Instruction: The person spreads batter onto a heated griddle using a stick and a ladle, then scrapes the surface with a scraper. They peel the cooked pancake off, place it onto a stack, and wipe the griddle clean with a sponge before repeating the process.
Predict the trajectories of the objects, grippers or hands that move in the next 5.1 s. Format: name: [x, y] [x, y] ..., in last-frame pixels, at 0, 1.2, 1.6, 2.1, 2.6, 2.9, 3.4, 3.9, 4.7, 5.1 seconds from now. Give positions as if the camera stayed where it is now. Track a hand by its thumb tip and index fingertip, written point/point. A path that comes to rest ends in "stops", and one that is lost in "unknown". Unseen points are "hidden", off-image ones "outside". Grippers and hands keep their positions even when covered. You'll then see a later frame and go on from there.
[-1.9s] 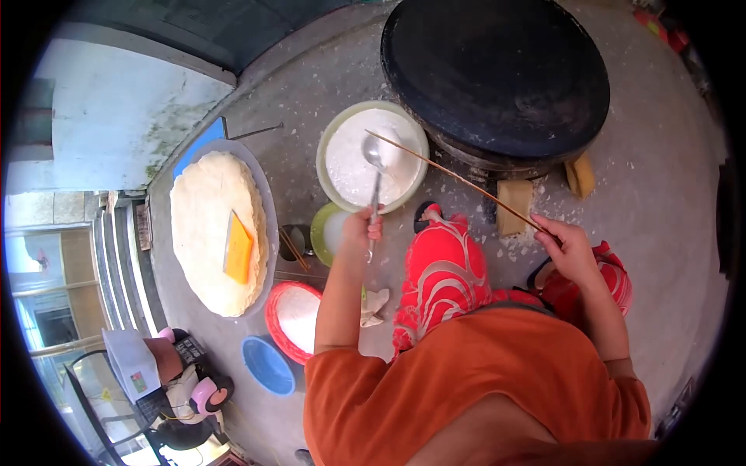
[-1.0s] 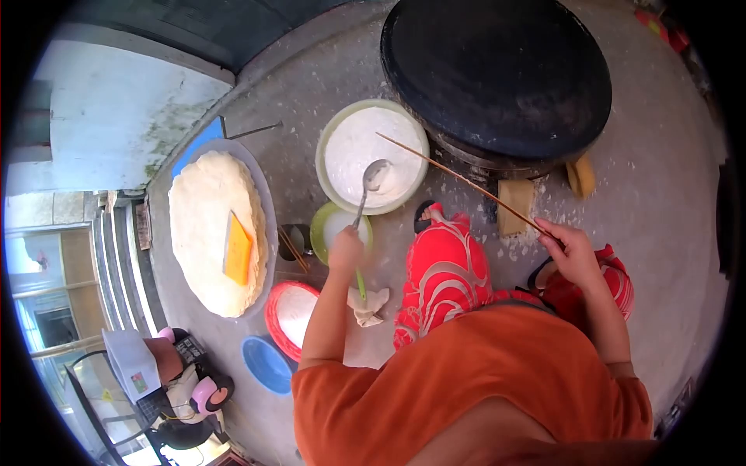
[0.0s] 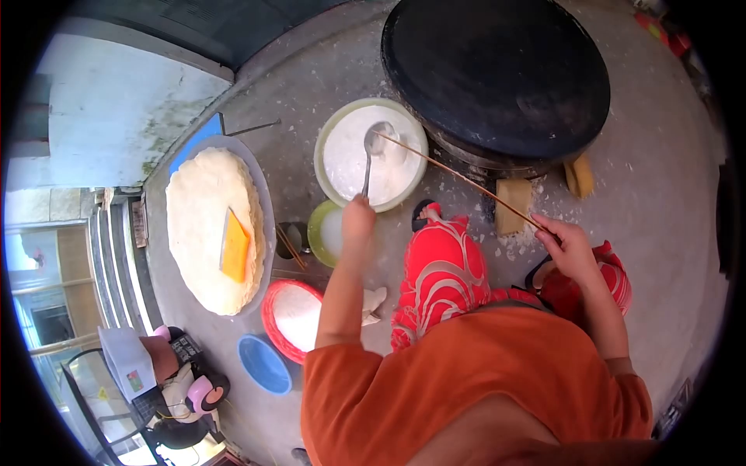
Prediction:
metal ladle: [368, 170] [376, 191] [388, 188] [347, 204] [320, 188] [321, 180] [324, 152] [392, 68] [415, 77] [391, 24]
flat wooden spreading stick: [469, 181] [463, 180] [464, 174] [473, 166] [486, 158] [486, 158] [493, 151] [504, 86] [488, 84] [496, 82]
left hand: [370, 203]/[369, 205] [370, 223]/[365, 223] [385, 210]/[390, 212] [338, 239]/[353, 236] [313, 231]/[332, 222] [316, 220]/[334, 212] [318, 184]/[337, 177] [400, 89]/[401, 87] [433, 104]/[424, 95] [390, 43]/[401, 40]
right hand: [544, 237]/[539, 217] [544, 234]/[538, 213] [543, 233]/[537, 215] [540, 230]/[538, 209] [545, 235]/[546, 220] [551, 237]/[553, 228] [563, 223]/[561, 208] [568, 149]/[561, 121] [531, 119]/[518, 98] [559, 128]/[545, 103]

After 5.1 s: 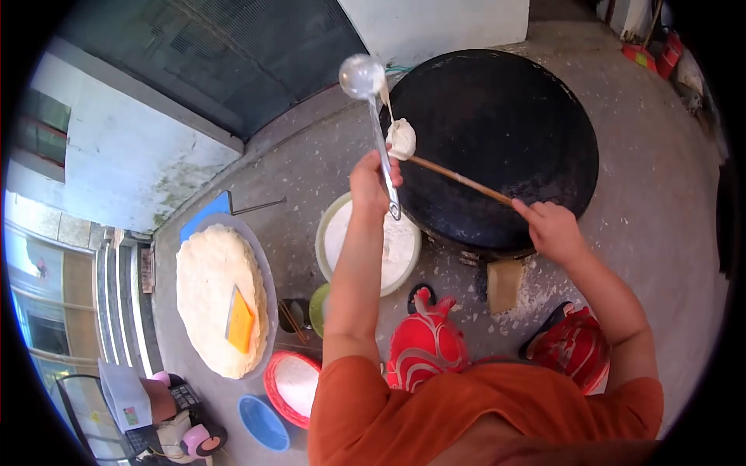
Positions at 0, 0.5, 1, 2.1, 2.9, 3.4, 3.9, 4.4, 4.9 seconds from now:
metal ladle: [378, 130] [354, 137] [361, 264] [368, 271] stops
flat wooden spreading stick: [476, 185] [450, 177] [457, 144] [442, 145] [485, 94] [472, 121] [513, 98] [512, 123] [524, 101]
left hand: [377, 152]/[388, 146] [352, 167]/[372, 144] [362, 290]/[370, 275] [370, 290]/[377, 277] stops
right hand: [536, 223]/[522, 201] [491, 203]/[477, 184] [493, 174]/[483, 154] [473, 169]/[465, 149] [503, 130]/[498, 116] [490, 152]/[486, 126] [530, 143]/[529, 118] [519, 166]/[527, 138] [531, 129]/[535, 114]

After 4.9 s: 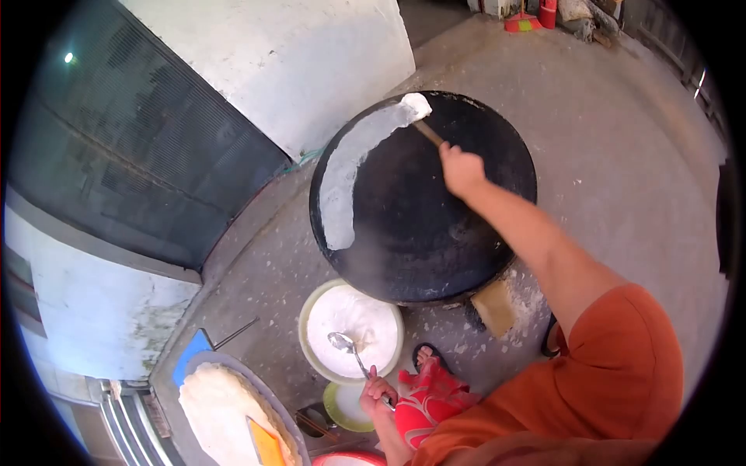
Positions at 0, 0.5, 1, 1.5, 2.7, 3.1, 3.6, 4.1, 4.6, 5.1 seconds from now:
metal ladle: [360, 362] [346, 378] [348, 370] [350, 373] [345, 376] [346, 381] [344, 385] [347, 391] [340, 397] [339, 403]
flat wooden spreading stick: [434, 137] [490, 130] [470, 137] [471, 138] [424, 182] [420, 210] [425, 217] [427, 243] [424, 279] [403, 318]
left hand: [370, 378]/[372, 366] [352, 391]/[355, 379] [358, 396]/[363, 379] [364, 394]/[369, 379] [356, 397]/[363, 381] [355, 399]/[363, 384] [353, 402]/[362, 387] [354, 405]/[362, 391] [349, 413]/[358, 399] [348, 416]/[356, 404]
right hand: [452, 160]/[449, 144] [513, 151]/[505, 140] [490, 148]/[479, 144] [494, 155]/[485, 149] [456, 192]/[448, 187] [452, 214]/[443, 210] [455, 229]/[444, 225] [464, 254]/[456, 248] [459, 330]/[456, 309] [416, 352]/[413, 322]

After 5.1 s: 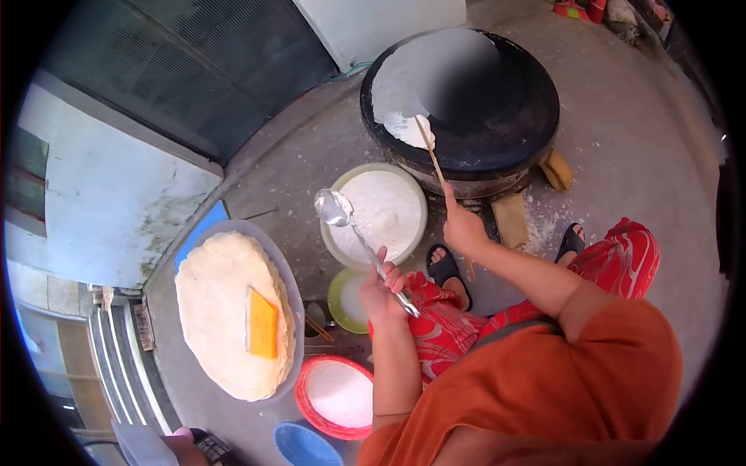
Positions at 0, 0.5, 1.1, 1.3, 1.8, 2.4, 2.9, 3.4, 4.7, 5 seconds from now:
metal ladle: [365, 246] [368, 243] [375, 244] [377, 242] [385, 238] [389, 233] [399, 220] [413, 203] [411, 185] [411, 188]
flat wooden spreading stick: [439, 174] [432, 180] [484, 173] [457, 183] [526, 164] [535, 163] [549, 169] [571, 131] [547, 62] [535, 60]
left hand: [371, 265]/[382, 250] [374, 263]/[385, 249] [379, 262]/[389, 247] [380, 259]/[392, 245] [385, 256]/[401, 241] [389, 248]/[403, 235] [400, 236]/[413, 222] [414, 219]/[426, 205] [413, 202]/[425, 188] [412, 203]/[423, 190]
right hand: [446, 211]/[447, 180] [445, 220]/[444, 190] [488, 215]/[492, 181] [477, 225]/[471, 194] [533, 194]/[532, 171] [555, 186]/[551, 164] [572, 191]/[560, 174] [588, 145]/[578, 134] [569, 76]/[555, 64] [546, 67]/[539, 60]

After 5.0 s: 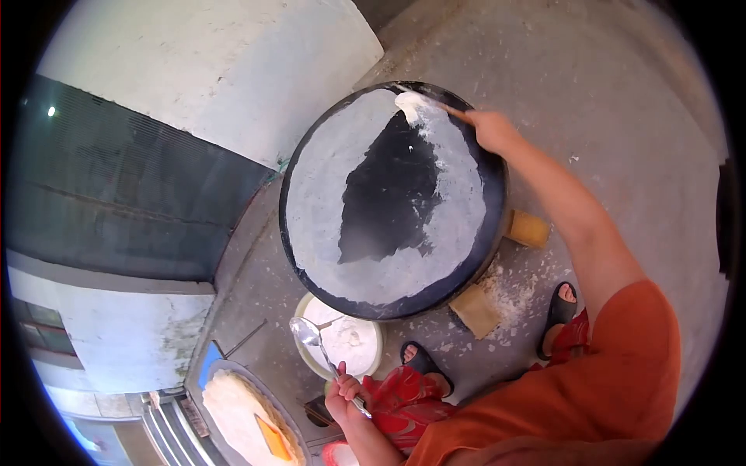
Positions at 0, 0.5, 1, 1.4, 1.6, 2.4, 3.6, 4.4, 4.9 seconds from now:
metal ladle: [329, 363] [325, 371] [323, 382] [322, 383] [323, 385] [328, 385] stops
flat wooden spreading stick: [458, 114] [459, 136] [422, 172] [389, 206] [416, 184] [413, 232] [430, 199] [469, 193] [491, 171]
left hand: [333, 377]/[340, 364] [332, 385]/[340, 373] [329, 394]/[335, 383] [328, 394]/[334, 385] [327, 394]/[335, 385] [332, 393]/[338, 390] [334, 389]/[334, 387] stops
right hand: [476, 118]/[465, 109] [466, 157]/[458, 150] [456, 190]/[450, 180] [423, 213]/[415, 207] [445, 201]/[439, 194] [448, 242]/[427, 227] [466, 227]/[450, 207] [493, 217]/[491, 196] [502, 183]/[494, 176]

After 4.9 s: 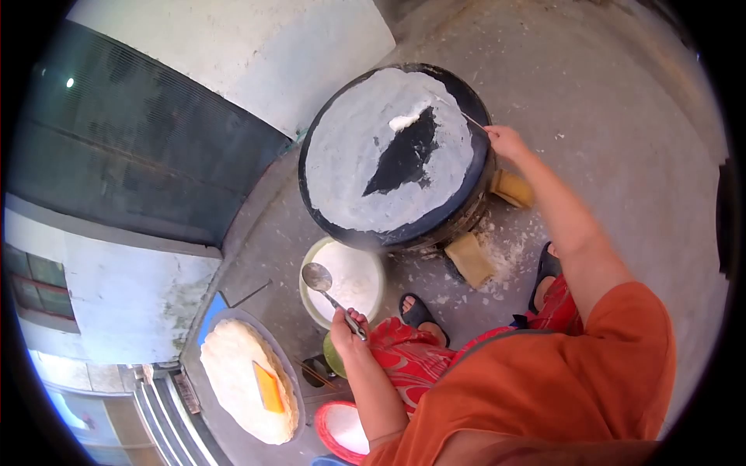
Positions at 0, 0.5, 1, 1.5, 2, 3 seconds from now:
flat wooden spreading stick: [477, 125] [413, 163] [414, 193] [417, 198] [445, 162] [483, 146]
right hand: [486, 133]/[480, 130] [438, 171]/[431, 167] [441, 193]/[434, 190] [453, 217]/[439, 204] [474, 185]/[463, 172] [498, 160]/[493, 151]

